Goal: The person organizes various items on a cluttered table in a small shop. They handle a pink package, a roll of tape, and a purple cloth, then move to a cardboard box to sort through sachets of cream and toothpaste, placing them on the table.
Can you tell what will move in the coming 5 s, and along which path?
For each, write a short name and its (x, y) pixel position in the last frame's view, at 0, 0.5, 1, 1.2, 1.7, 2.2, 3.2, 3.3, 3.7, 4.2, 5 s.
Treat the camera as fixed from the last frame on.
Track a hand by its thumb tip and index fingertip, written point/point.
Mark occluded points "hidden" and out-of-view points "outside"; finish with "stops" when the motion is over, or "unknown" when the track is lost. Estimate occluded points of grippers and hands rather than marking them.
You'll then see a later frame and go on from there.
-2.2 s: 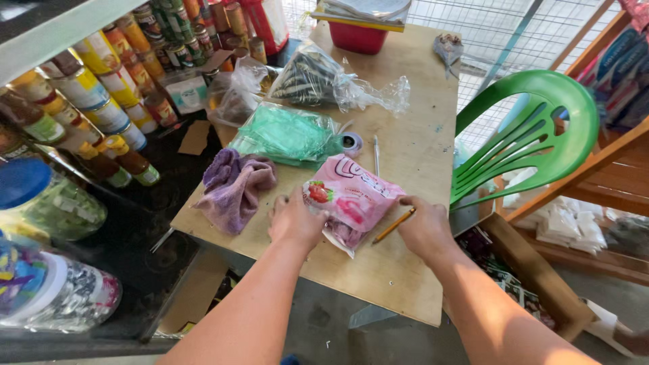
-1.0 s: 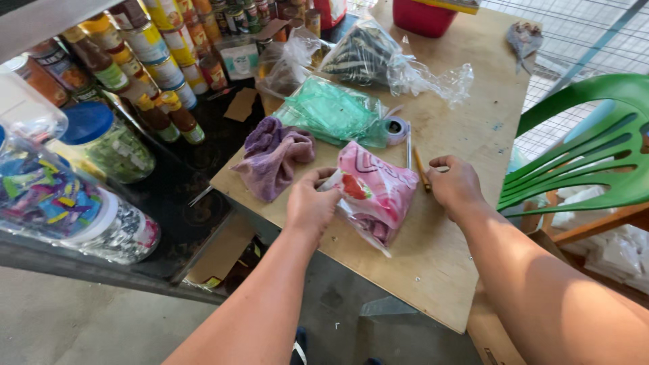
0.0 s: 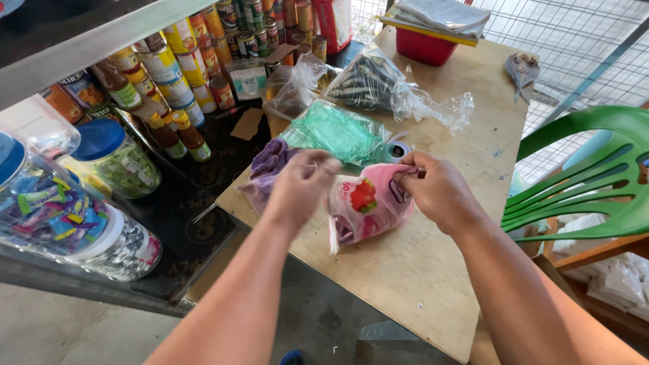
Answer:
pink Lush candy bag: (370, 203) (348, 176) (305, 168) (284, 165) (284, 165) (284, 165) (284, 165) (284, 165) (284, 165) (284, 165) hidden
purple cloth: (268, 170) (250, 189) (252, 178) (327, 188) (427, 210) (421, 221) stops
left hand: (335, 166)/(331, 159) (236, 205)/(230, 202) (235, 174)/(229, 165) (308, 178)/(309, 166) (406, 209)/(395, 207) (466, 220)/(454, 213) (641, 321)/(626, 305) outside/(641, 317) (631, 338)/(618, 330) (601, 335)/(589, 329) outside/(634, 357)
right hand: (397, 177)/(395, 173) (372, 156)/(370, 153) (320, 154)/(325, 149) (336, 174)/(334, 168) (424, 188)/(429, 176) (470, 211)/(480, 200) (620, 290)/(612, 285) (634, 303)/(623, 302) (628, 313)/(617, 319) (609, 311)/(601, 317) outside

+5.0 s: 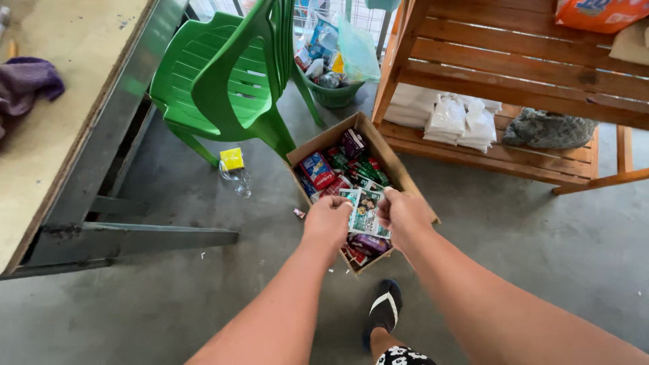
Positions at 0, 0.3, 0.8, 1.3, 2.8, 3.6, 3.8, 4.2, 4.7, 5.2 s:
open cardboard box: (357, 191) (357, 191) (357, 191) (357, 191) (357, 191) (357, 191) (357, 191) (357, 191) (367, 210) (370, 217)
teal and white Cream Silk sachet strip: (365, 211) (365, 211) (365, 211) (365, 211) (365, 211) (365, 211) (365, 211) (371, 233) (379, 234) (383, 231)
left hand: (349, 205)/(348, 206) (371, 206)/(367, 205) (394, 177)/(396, 178) (392, 175)/(398, 180) (366, 188)/(371, 197) (342, 217)/(342, 219) (355, 223)/(351, 219) (346, 231)/(338, 221) (357, 227)/(336, 214) (355, 227)/(342, 217)
right hand: (388, 189)/(384, 197) (401, 194)/(397, 202) (402, 170)/(400, 173) (402, 168)/(397, 172) (369, 166)/(340, 181) (405, 188)/(394, 196) (391, 203)/(388, 208) (378, 221)/(383, 204) (381, 219)/(385, 204) (396, 216)/(402, 209)

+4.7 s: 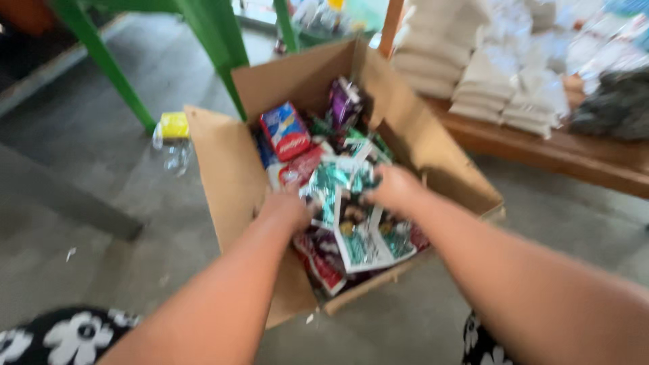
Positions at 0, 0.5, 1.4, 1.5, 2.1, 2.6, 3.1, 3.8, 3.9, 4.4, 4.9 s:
open cardboard box: (345, 182) (346, 193) (357, 193) stops
teal and white Cream Silk sachet strip: (355, 208) (365, 193) (374, 210) (376, 210) (375, 211) (373, 205) (393, 199) (387, 165) (395, 156) (401, 143) (409, 159)
left hand: (320, 205)/(291, 180) (317, 203)/(298, 187) (302, 186)/(296, 174) (299, 185)/(295, 170) (329, 158)/(320, 161) (353, 186)/(330, 141) (358, 167)/(366, 173) (353, 127)/(367, 131) (331, 103)/(362, 122) (356, 111)/(362, 108) (373, 123)/(380, 122)
right hand: (365, 199)/(376, 178) (393, 194)/(406, 185) (385, 184)/(392, 180) (383, 185)/(391, 177) (381, 192)/(389, 178) (370, 200)/(381, 156) (388, 168)/(389, 171) (412, 146)/(409, 163) (420, 134)/(415, 146) (433, 123)/(406, 133) (437, 113)/(428, 111)

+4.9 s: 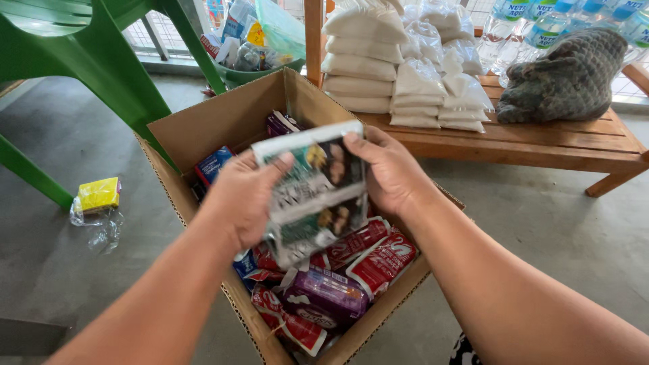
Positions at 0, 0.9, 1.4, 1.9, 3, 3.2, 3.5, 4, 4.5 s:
teal and white Cream Silk sachet strip: (312, 193) (321, 156) (302, 140) (301, 140) (293, 150) (306, 153) (302, 161) (302, 178) (316, 163)
left hand: (290, 156)/(298, 153) (300, 153)/(297, 148) (231, 78)/(236, 80) (246, 83)/(249, 87) (253, 115)/(251, 104) (241, 106)/(270, 113) (261, 124)/(251, 115) (287, 173)/(275, 146) (300, 135)/(292, 154)
right hand: (350, 135)/(344, 133) (353, 136)/(359, 103) (336, 147)/(348, 115) (334, 139)/(332, 108) (329, 125)/(326, 118) (344, 114)/(347, 92) (339, 138)/(347, 87) (322, 179)/(333, 153) (339, 145)/(355, 151)

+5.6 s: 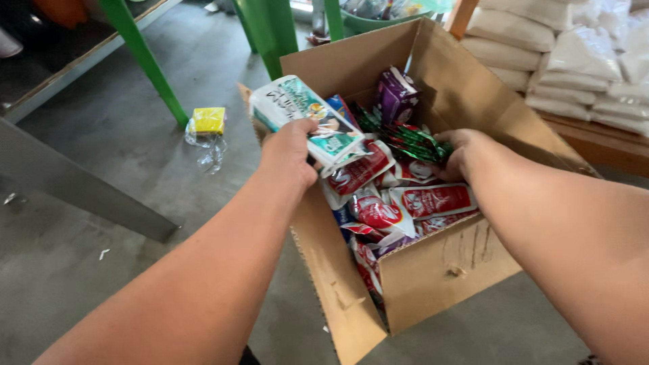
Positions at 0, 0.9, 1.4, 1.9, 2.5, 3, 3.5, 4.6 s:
teal and white Cream Silk sachet strip: (306, 122) (322, 149) (259, 133) hidden hidden (394, 11) hidden hidden
green and red Colgate sachet strip: (414, 142) (344, 101) (301, 132) (236, 121) (246, 122) outside hidden hidden
blue and red Colgate sachet pack: (342, 109) hidden hidden (319, 120) (341, 109) hidden hidden hidden
left hand: (316, 122)/(306, 117) (320, 117)/(336, 123) (288, 122)/(306, 123) (222, 114)/(243, 108) (225, 111)/(247, 110) outside/(221, 0) unknown
right hand: (435, 140)/(435, 145) (389, 119)/(375, 109) (342, 155)/(342, 164) (336, 128)/(340, 133) (345, 115)/(344, 118) outside unknown

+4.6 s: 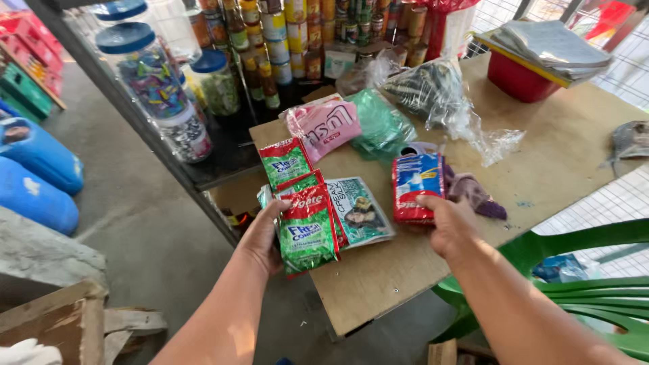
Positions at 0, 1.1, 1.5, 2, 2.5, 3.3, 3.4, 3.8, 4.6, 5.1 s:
purple cloth: (469, 193) (469, 193) (469, 193) (439, 192) (440, 209) outside outside outside hidden hidden
green and red Colgate sachet strip: (301, 208) (312, 185) (308, 182) (308, 182) (308, 182) (308, 182) (308, 182) (308, 182) hidden hidden
blue and red Colgate sachet pack: (418, 187) (358, 171) (358, 171) (358, 171) (358, 171) (358, 171) (358, 171) hidden hidden hidden
left hand: (288, 198)/(302, 197) (319, 189)/(263, 187) (352, 186)/(312, 155) (381, 213)/(365, 181) (343, 236)/(332, 209) outside outside outside unknown
right hand: (418, 195)/(430, 187) (381, 186)/(393, 178) (414, 189)/(421, 182) (446, 220)/(458, 196) (445, 228)/(446, 215) outside outside outside outside unknown

